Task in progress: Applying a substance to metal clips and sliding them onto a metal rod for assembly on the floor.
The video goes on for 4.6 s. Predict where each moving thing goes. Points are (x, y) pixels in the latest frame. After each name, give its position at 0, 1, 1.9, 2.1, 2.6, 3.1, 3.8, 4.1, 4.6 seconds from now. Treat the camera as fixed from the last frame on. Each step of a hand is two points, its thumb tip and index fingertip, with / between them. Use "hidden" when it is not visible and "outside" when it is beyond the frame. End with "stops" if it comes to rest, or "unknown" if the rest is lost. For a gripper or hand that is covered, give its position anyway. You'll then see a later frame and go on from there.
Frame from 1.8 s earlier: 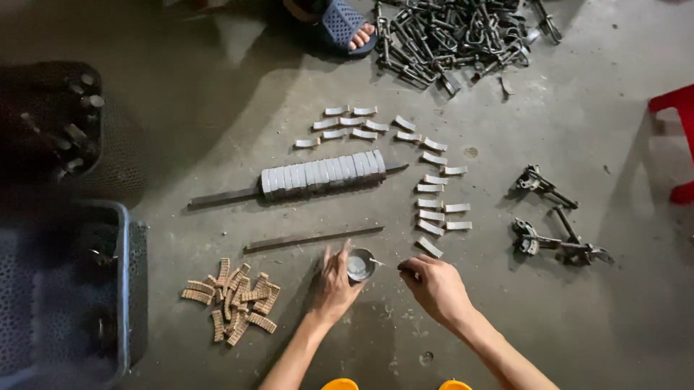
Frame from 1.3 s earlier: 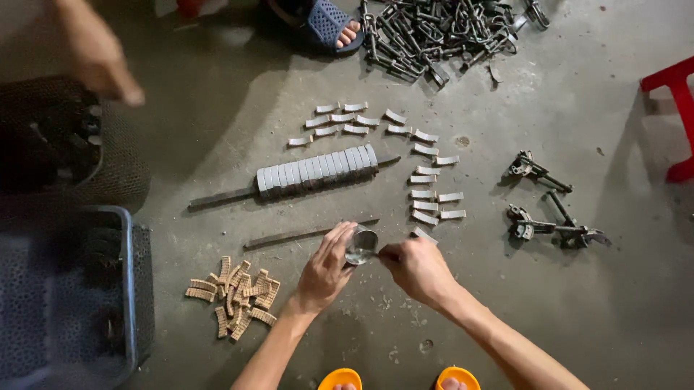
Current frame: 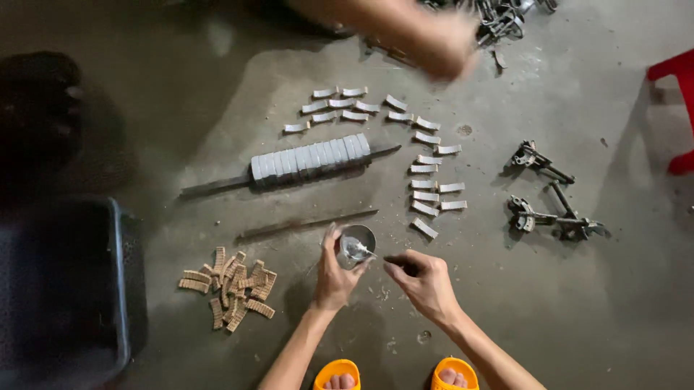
small metal spatula: (380, 257) (369, 254) (393, 232) (399, 253) (396, 252) (395, 271) (402, 258) (401, 255) (401, 223)
curved metal clip: hidden (108, 318) (299, 242) (352, 242) (365, 247) (367, 252) (381, 273) (381, 277) (360, 256)
left hand: (374, 261)/(333, 227) (123, 307)/(107, 325) (312, 276)/(312, 263) (358, 278)/(361, 260) (373, 285)/(369, 274) (373, 289)/(367, 277) (367, 306)/(374, 288) (369, 309)/(377, 294) (360, 292)/(364, 268)
right hand: (389, 268)/(388, 264) (379, 262)/(378, 249) (405, 245)/(403, 237) (412, 265)/(409, 273) (410, 261)/(409, 267) (407, 279)/(410, 282) (414, 265)/(414, 279) (415, 264)/(414, 274) (417, 236)/(412, 223)

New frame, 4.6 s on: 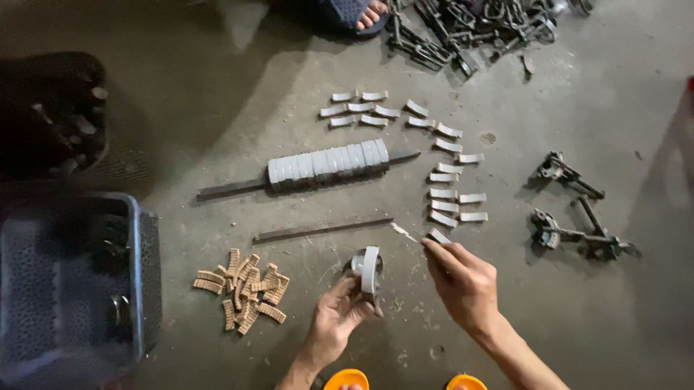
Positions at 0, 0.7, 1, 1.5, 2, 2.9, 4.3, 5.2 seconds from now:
small metal spatula: (414, 239) (404, 253) (404, 248) (401, 254) (409, 247) (418, 268) (425, 261) (432, 241)
curved metal clip: (370, 271) (266, 177) (276, 171) stops
curved metal clip: hidden hidden hidden (124, 305) (223, 279) (387, 258) (399, 284) (261, 181)
left hand: (369, 308)/(374, 283) (265, 204)/(264, 189) (152, 263)/(145, 257) (131, 312)/(144, 311) (221, 297)/(226, 287) (393, 301)/(390, 285) (391, 316)/(391, 299) (270, 198)/(261, 187)
right hand: (431, 254)/(426, 240) (418, 269)/(414, 259) (418, 263)/(416, 254) (418, 270)/(412, 261) (422, 262)/(418, 254) (430, 282)/(425, 287) (438, 271)/(434, 282) (447, 260)/(444, 246)

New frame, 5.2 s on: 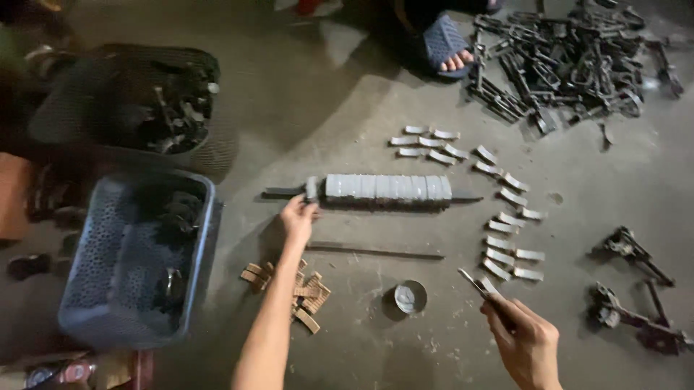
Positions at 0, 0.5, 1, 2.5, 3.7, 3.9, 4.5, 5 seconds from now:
small metal spatula: (477, 287) (459, 282) (453, 296) (449, 319) (467, 314) (473, 312) (461, 293) (450, 290)
curved metal clip: hidden hidden (175, 278) (426, 303) (445, 329) (445, 330) (307, 188) (314, 182)
left hand: (314, 207)/(308, 195) (234, 240)/(232, 233) (171, 294)/(176, 279) (428, 349)/(422, 325) (429, 357)/(433, 338) (435, 362)/(435, 344) (307, 207)/(300, 192) (346, 242)/(330, 225)
right hand: (490, 310)/(489, 295) (473, 304)/(470, 292) (464, 318)/(463, 300) (461, 331)/(459, 339) (480, 329)/(478, 336) (488, 324)/(482, 336) (471, 303)/(463, 314) (450, 305)/(450, 287)

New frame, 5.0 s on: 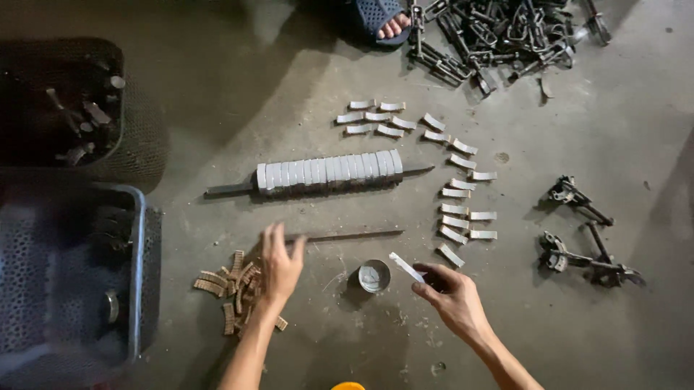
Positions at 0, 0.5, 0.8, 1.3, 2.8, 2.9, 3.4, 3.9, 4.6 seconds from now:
small metal spatula: (412, 272) (413, 273) (401, 274) (400, 266) (396, 278) (397, 280) (415, 271) (412, 301) (419, 309)
small round tin of grey paste: (373, 275) (373, 275) (372, 277) (383, 256) (376, 271) stops
curved metal clip: hidden hidden hidden hidden (114, 314) (113, 313) (265, 287) (392, 283) (390, 286)
left hand: (304, 236)/(285, 221) (279, 220)/(262, 200) (386, 298)/(364, 251) (379, 274)/(373, 240) (110, 331)/(111, 326) (112, 330)/(111, 326) (286, 294)/(283, 274) (400, 325)/(392, 309) (391, 329)/(384, 308)
right hand: (414, 288)/(412, 269) (422, 285)/(418, 281) (414, 283)/(413, 280) (410, 274)/(417, 281) (407, 289)/(410, 274) (406, 294)/(408, 276) (422, 288)/(418, 270) (426, 312)/(420, 316) (432, 321)/(430, 321)

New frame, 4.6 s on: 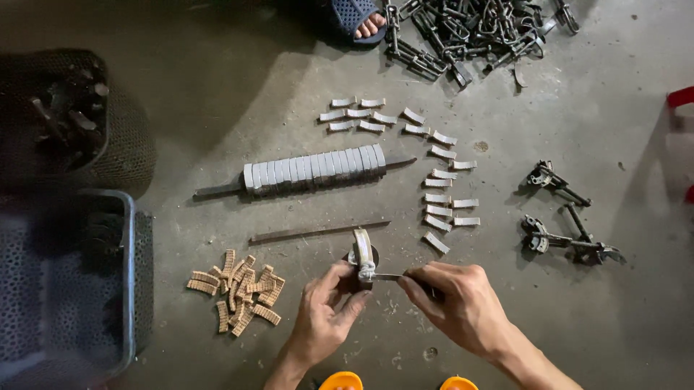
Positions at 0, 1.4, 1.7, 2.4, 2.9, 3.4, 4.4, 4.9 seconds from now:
small metal spatula: (393, 276) (413, 243) (406, 253) (400, 252) (411, 254) (406, 253) (408, 278) (410, 270)
curved metal clip: (364, 256) (291, 217) (235, 180) (243, 176) stops
curved metal clip: hidden hidden hidden (121, 319) (99, 310) (352, 250) (382, 258) (389, 273)
left hand: (370, 299)/(363, 280) (295, 247)/(295, 233) (242, 199)/(228, 187) (133, 326)/(119, 335) (99, 313)/(98, 323) (358, 289)/(359, 267) (387, 299)/(382, 286) (384, 309)/(383, 294)
right hand: (405, 286)/(404, 286) (423, 263)/(420, 248) (418, 271)/(413, 256) (412, 267)/(409, 254) (420, 270)/(420, 251) (422, 267)/(416, 274) (419, 287)/(425, 290) (424, 280)/(421, 284)

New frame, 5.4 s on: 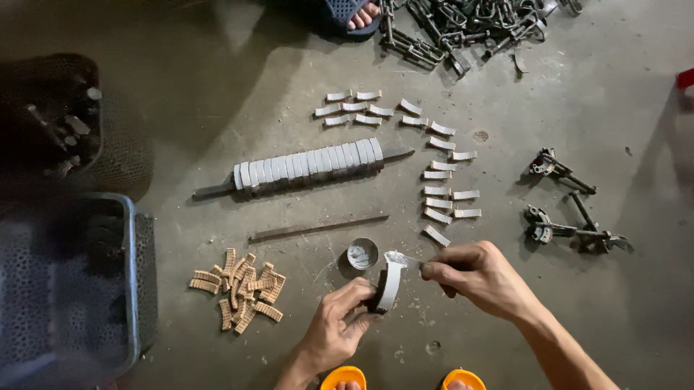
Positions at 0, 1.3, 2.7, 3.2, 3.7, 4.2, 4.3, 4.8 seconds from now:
small metal spatula: (410, 262) (409, 249) (417, 257) (419, 281) (425, 271) (428, 267) (430, 261) (439, 238)
curved metal clip: (389, 285) (236, 179) stops
curved metal clip: hidden (120, 321) (392, 259) (395, 257) (402, 273) (407, 289) (405, 285) (356, 247)
left hand: (381, 319)/(382, 303) (128, 326)/(118, 336) (402, 302)/(395, 289) (403, 299)/(396, 291) (395, 307)/(399, 292) (387, 317)/(399, 302) (395, 316)/(402, 304) (359, 284)/(361, 268)
right hand: (425, 274)/(422, 280) (418, 258)/(417, 259) (435, 271)/(428, 271) (436, 292)/(434, 292) (439, 283)/(435, 284) (444, 280)/(441, 285) (447, 274)/(440, 279) (445, 258)/(444, 244)

